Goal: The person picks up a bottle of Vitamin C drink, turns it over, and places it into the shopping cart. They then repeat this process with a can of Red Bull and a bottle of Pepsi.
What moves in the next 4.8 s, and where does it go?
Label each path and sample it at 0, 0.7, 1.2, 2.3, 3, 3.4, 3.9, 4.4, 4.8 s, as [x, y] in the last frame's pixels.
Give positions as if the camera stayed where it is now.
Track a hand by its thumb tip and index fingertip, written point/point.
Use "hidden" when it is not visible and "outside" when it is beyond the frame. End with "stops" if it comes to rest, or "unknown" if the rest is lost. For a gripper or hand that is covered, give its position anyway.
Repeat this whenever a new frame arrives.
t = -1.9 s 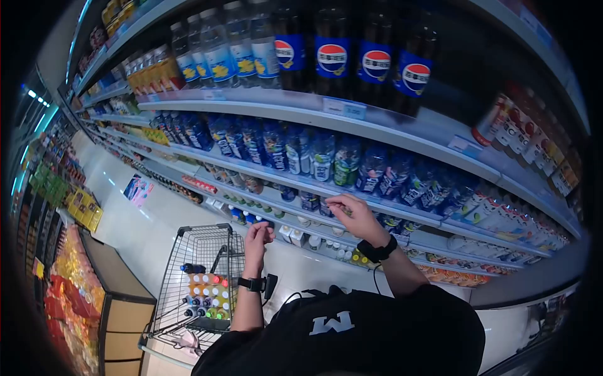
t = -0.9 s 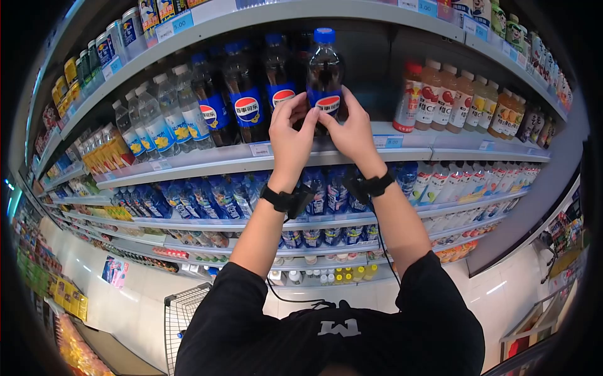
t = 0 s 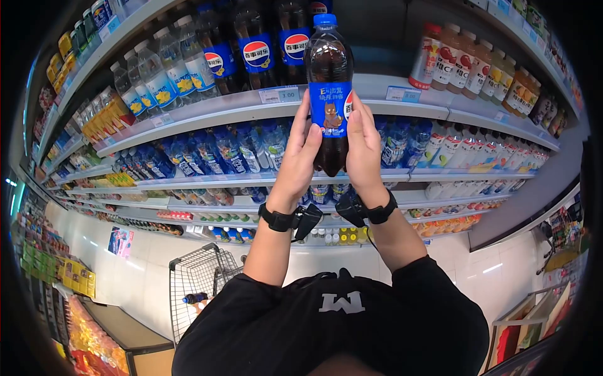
Pepsi bottle with blue label: [330, 102] [326, 102] [329, 103] [333, 101] [335, 101] [329, 103] [336, 105] [329, 104] [306, 112]
left hand: [318, 124]/[314, 98] [327, 127]/[309, 101] [329, 128]/[314, 99] [325, 124]/[312, 99] [327, 126]/[314, 101] [317, 117]/[304, 90] [349, 135]/[312, 92] [315, 124]/[312, 102] [288, 126]/[292, 107]
right hand: [354, 112]/[348, 91] [344, 120]/[339, 102] [344, 120]/[339, 103] [339, 122]/[341, 104] [335, 123]/[346, 100] [347, 114]/[344, 98] [359, 116]/[338, 98] [322, 128]/[349, 92] [322, 136]/[331, 102]

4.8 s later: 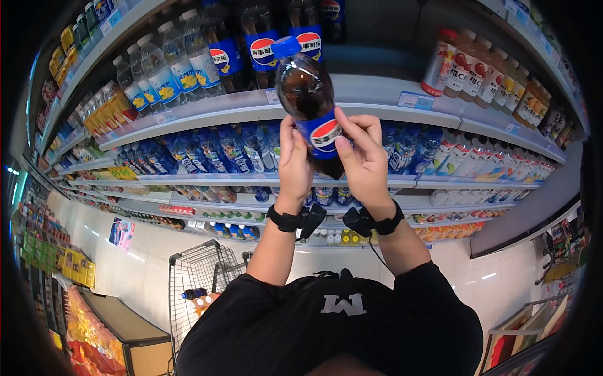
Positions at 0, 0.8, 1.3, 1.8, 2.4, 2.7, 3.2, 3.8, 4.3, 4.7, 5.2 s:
Pepsi bottle with blue label: [315, 115] [321, 108] [275, 139] [203, 242] [166, 271] [165, 270] [178, 272] [195, 288] [199, 291] stops
left hand: [296, 131]/[300, 110] [321, 142]/[304, 112] [286, 172]/[257, 140] [193, 241]/[207, 243] [178, 281]/[161, 274] [172, 278]/[158, 273] [181, 271]/[168, 270] [192, 284]/[186, 289] [195, 289]/[189, 293] [196, 290]/[190, 293] [202, 308]/[203, 310]
right hand: [331, 143]/[342, 107] [332, 137]/[327, 113] [288, 168]/[280, 142] [198, 235]/[217, 249] [179, 281]/[168, 269] [177, 278]/[165, 268] [182, 273]/[172, 270] [199, 286]/[190, 287] [205, 289]/[197, 289] [205, 290]/[196, 287] [201, 276]/[198, 272]

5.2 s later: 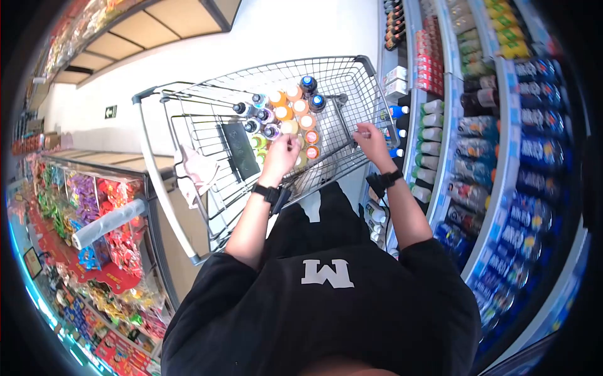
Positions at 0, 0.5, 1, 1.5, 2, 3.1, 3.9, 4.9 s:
left hand: [299, 144]/[295, 140] [312, 209]/[309, 204] [394, 297]/[398, 288] outside unknown
right hand: [352, 136]/[357, 126] [383, 248]/[390, 238] [390, 336]/[399, 330] outside unknown

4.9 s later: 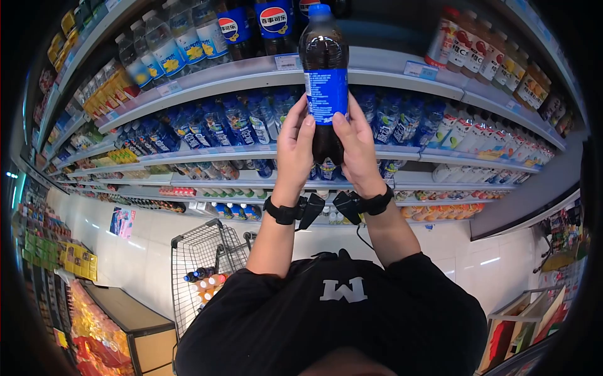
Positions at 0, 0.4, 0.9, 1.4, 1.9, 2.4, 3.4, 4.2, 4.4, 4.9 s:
Pepsi bottle with blue label: [326, 90] [321, 95] [320, 93] [324, 90] [335, 91] [323, 95] [330, 102] [322, 121] [326, 139] [321, 128]
left hand: [316, 117]/[309, 98] [309, 116]/[318, 102] [299, 114]/[303, 105] [315, 116]/[308, 97] [322, 120]/[315, 100] [328, 124]/[320, 105] [325, 123]/[321, 105] [326, 162]/[318, 122] [324, 164]/[320, 127] [324, 165]/[317, 132]
right hand: [337, 114]/[342, 85] [340, 114]/[340, 86] [336, 113]/[342, 81] [339, 114]/[350, 80] [347, 112]/[350, 86] [341, 120]/[350, 84] [336, 125]/[351, 87] [333, 157]/[331, 108] [338, 158]/[332, 115] [334, 158]/[335, 116]

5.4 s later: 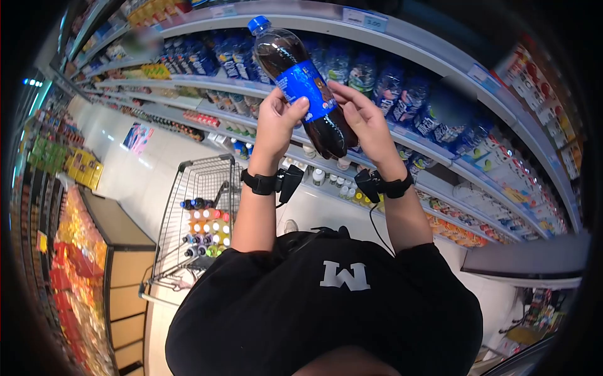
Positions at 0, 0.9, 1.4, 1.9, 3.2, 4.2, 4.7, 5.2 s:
Pepsi bottle with blue label: [301, 90] [173, 165] [179, 187] [208, 200] stops
left hand: [304, 100]/[303, 86] [179, 172]/[175, 168] [186, 194]/[174, 187] [211, 207]/[205, 205] [196, 207]/[201, 212] [292, 147]/[294, 146] [320, 23]/[321, 12] outside
right hand: [341, 107]/[333, 83] [178, 170]/[176, 163] [182, 193]/[171, 186] [210, 200]/[199, 199] [207, 186]/[203, 181] [363, 150]/[362, 143] [400, 61]/[398, 50] outside

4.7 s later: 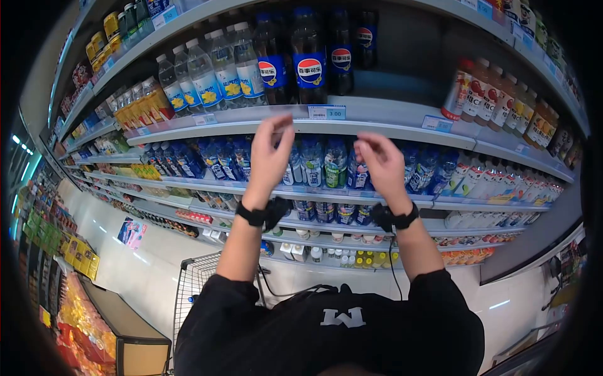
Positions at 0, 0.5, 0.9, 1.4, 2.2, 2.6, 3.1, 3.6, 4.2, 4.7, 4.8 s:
Pepsi bottle with blue label: [309, 62] [310, 59] [307, 56] [304, 91] [297, 132] [302, 136] [302, 137] [305, 139] [310, 138] stops
left hand: [292, 130]/[291, 118] [305, 79]/[294, 67] [303, 78]/[290, 60] [298, 121]/[287, 97] [289, 160]/[284, 145] [299, 166]/[300, 152] [302, 166]/[293, 148] [300, 166]/[300, 149] [304, 167]/[300, 151] [298, 165]/[301, 152] [294, 163]/[305, 154]
right hand: [363, 146]/[359, 136] [314, 81]/[323, 69] [314, 79]/[324, 56] [312, 121]/[322, 94] [318, 146]/[313, 128] [313, 154]/[301, 139] [323, 154]/[323, 129] [316, 163]/[320, 135] [326, 161]/[330, 132] [329, 161]/[327, 132] [323, 163]/[328, 133]

